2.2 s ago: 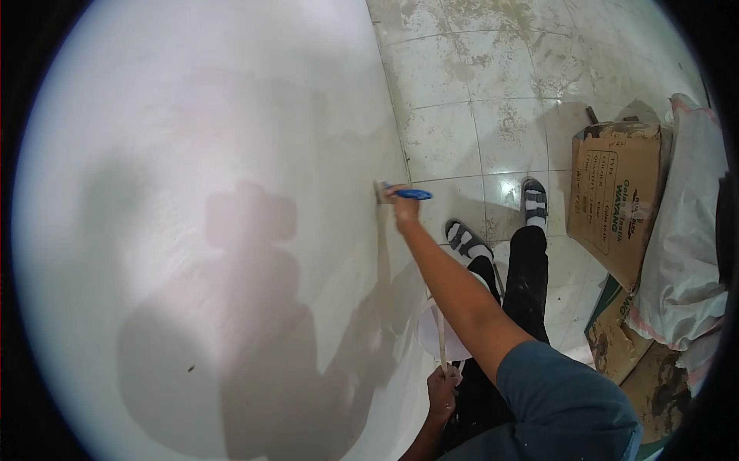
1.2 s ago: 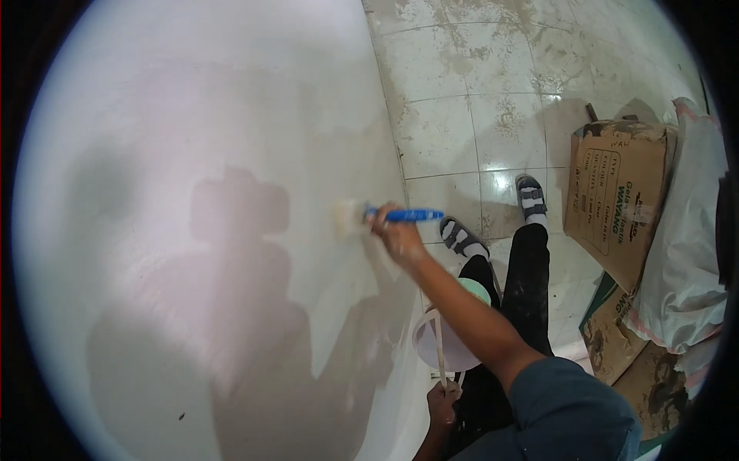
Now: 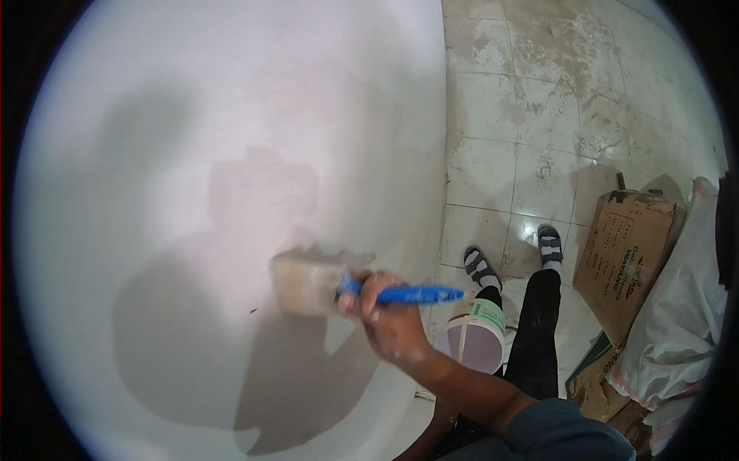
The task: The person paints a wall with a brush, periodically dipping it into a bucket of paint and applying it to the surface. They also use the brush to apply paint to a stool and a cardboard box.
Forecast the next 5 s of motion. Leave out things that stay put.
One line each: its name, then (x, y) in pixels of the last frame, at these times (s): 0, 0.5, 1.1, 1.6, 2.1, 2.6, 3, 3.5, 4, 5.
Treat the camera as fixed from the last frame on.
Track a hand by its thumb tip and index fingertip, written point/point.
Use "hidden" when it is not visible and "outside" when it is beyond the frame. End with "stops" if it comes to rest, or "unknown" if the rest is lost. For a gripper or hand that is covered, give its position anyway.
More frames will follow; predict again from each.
paintbrush with blue handle: (360, 290) (352, 207) (366, 335) (348, 279) (601, 354) (608, 379) (610, 364) (599, 364) (606, 357) (450, 237)
white plastic paint bucket: (472, 340) (459, 365) (458, 370) (418, 420) outside outside outside outside outside (479, 319)
left hand: (465, 392)/(464, 388) (458, 408)/(457, 407) (441, 414)/(440, 414) (417, 445)/(414, 442) outside outside outside outside outside (496, 335)/(493, 338)
right hand: (356, 289)/(372, 296) (330, 209)/(346, 219) (347, 331)/(359, 338) (347, 287)/(352, 285) (598, 350)/(599, 339) (611, 377)/(606, 370) (612, 363)/(606, 356) (596, 364)/(591, 355) (606, 356)/(600, 347) (450, 236)/(450, 230)

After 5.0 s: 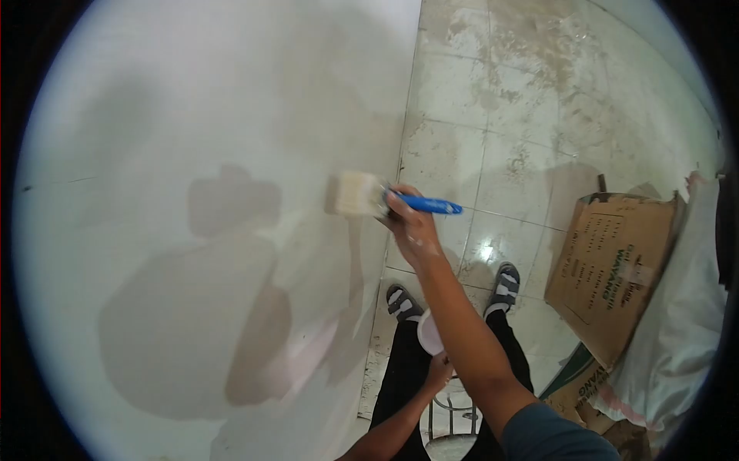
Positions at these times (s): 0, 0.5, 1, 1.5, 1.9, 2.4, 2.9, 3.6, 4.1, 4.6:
paintbrush with blue handle: (393, 201) (382, 203) (393, 145) (396, 158) (400, 163) (374, 195) (373, 201) (369, 100) (384, 102) (396, 146)
white plastic paint bucket: (431, 333) (461, 311) (431, 315) (439, 324) (466, 294) (459, 310) (461, 301) (435, 312) (430, 302) (431, 304)
left hand: (455, 354)/(450, 358) (466, 341)/(461, 346) (457, 343)/(451, 347) (463, 347)/(461, 345) (460, 340)/(457, 339) (461, 348)/(457, 340) (465, 357)/(459, 344) (456, 341)/(450, 342) (458, 328)/(454, 328) (456, 329)/(450, 330)
right hand: (392, 198)/(392, 192) (370, 202)/(373, 199) (375, 146)/(381, 144) (381, 159)/(385, 155) (387, 163)/(392, 161) (365, 194)/(371, 194) (364, 203)/(371, 204) (364, 102)/(372, 103) (373, 106)/(379, 101) (386, 147)/(386, 144)

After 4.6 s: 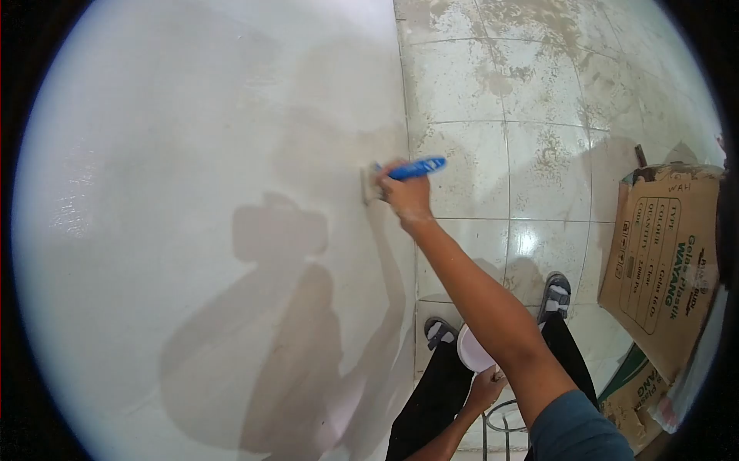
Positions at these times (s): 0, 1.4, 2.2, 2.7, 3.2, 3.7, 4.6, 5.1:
paintbrush with blue handle: (396, 174) (541, 253) (574, 457) hidden hidden hidden hidden hidden
white plastic paint bucket: (473, 349) (501, 350) (487, 427) hidden hidden hidden hidden hidden
left hand: (505, 375)/(497, 376) (508, 393)/(505, 387) (486, 453)/(486, 451) unknown
right hand: (383, 178)/(382, 175) (527, 254)/(533, 249) (588, 459)/(583, 448) unknown

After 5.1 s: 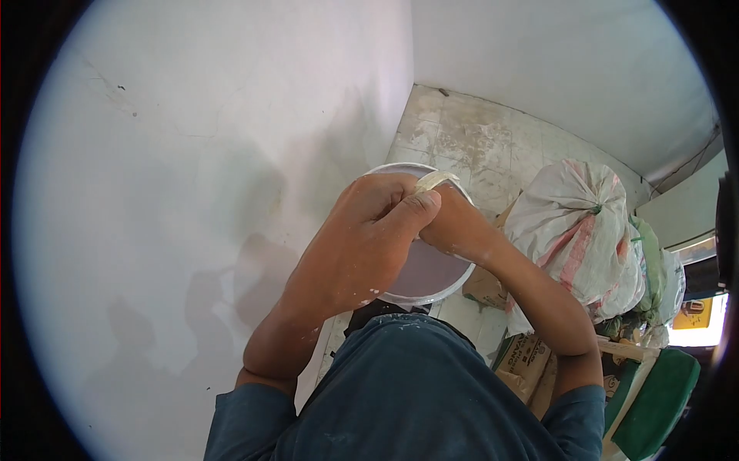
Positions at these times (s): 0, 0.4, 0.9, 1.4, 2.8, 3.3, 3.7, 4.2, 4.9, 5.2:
paintbrush with blue handle: hidden hidden hidden (471, 214) (483, 256) (480, 257) (471, 264) (444, 278) (413, 254) (401, 249)
white plastic paint bucket: (413, 236) (423, 232) (441, 244) (429, 242) (434, 243) (425, 243) (417, 247) (408, 250) (367, 218) (354, 216)
left hand: (424, 192)/(412, 226) (440, 188)/(421, 229) (457, 200)/(440, 234) (435, 198)/(418, 228) (439, 233)/(430, 250) (429, 232)/(419, 252) (416, 246)/(411, 262) (393, 260)/(390, 267) (348, 231)/(344, 235) (340, 227)/(339, 233)
right hand: (412, 219)/(407, 219) (419, 215)/(416, 215) (426, 226)/(419, 227) (476, 229)/(472, 217) (508, 255)/(506, 253) (502, 258)/(502, 256) (487, 264)/(487, 263) (452, 278)/(444, 278) (407, 259)/(407, 251) (396, 257)/(395, 250)

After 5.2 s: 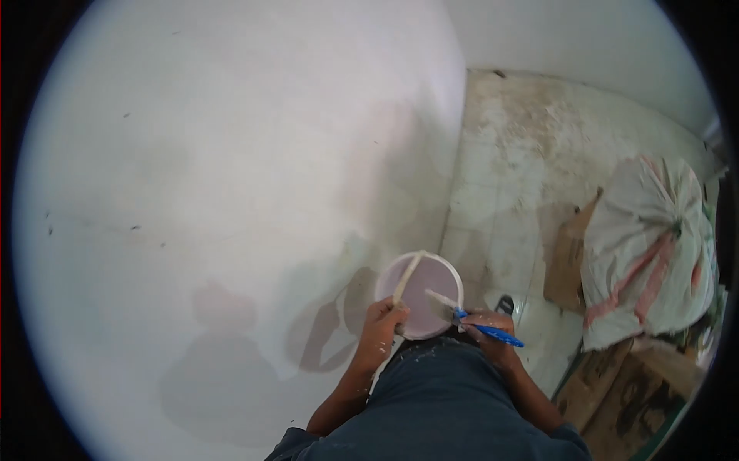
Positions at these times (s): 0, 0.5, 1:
paintbrush with blue handle: (470, 319) (477, 313) (499, 320)
white plastic paint bucket: (419, 295) (415, 332) (419, 347)
left hand: (405, 309)/(404, 315) (401, 322)/(400, 331) (407, 334)/(409, 346)
right hand: (464, 327)/(464, 322) (471, 317)/(472, 311) (498, 329)/(501, 321)

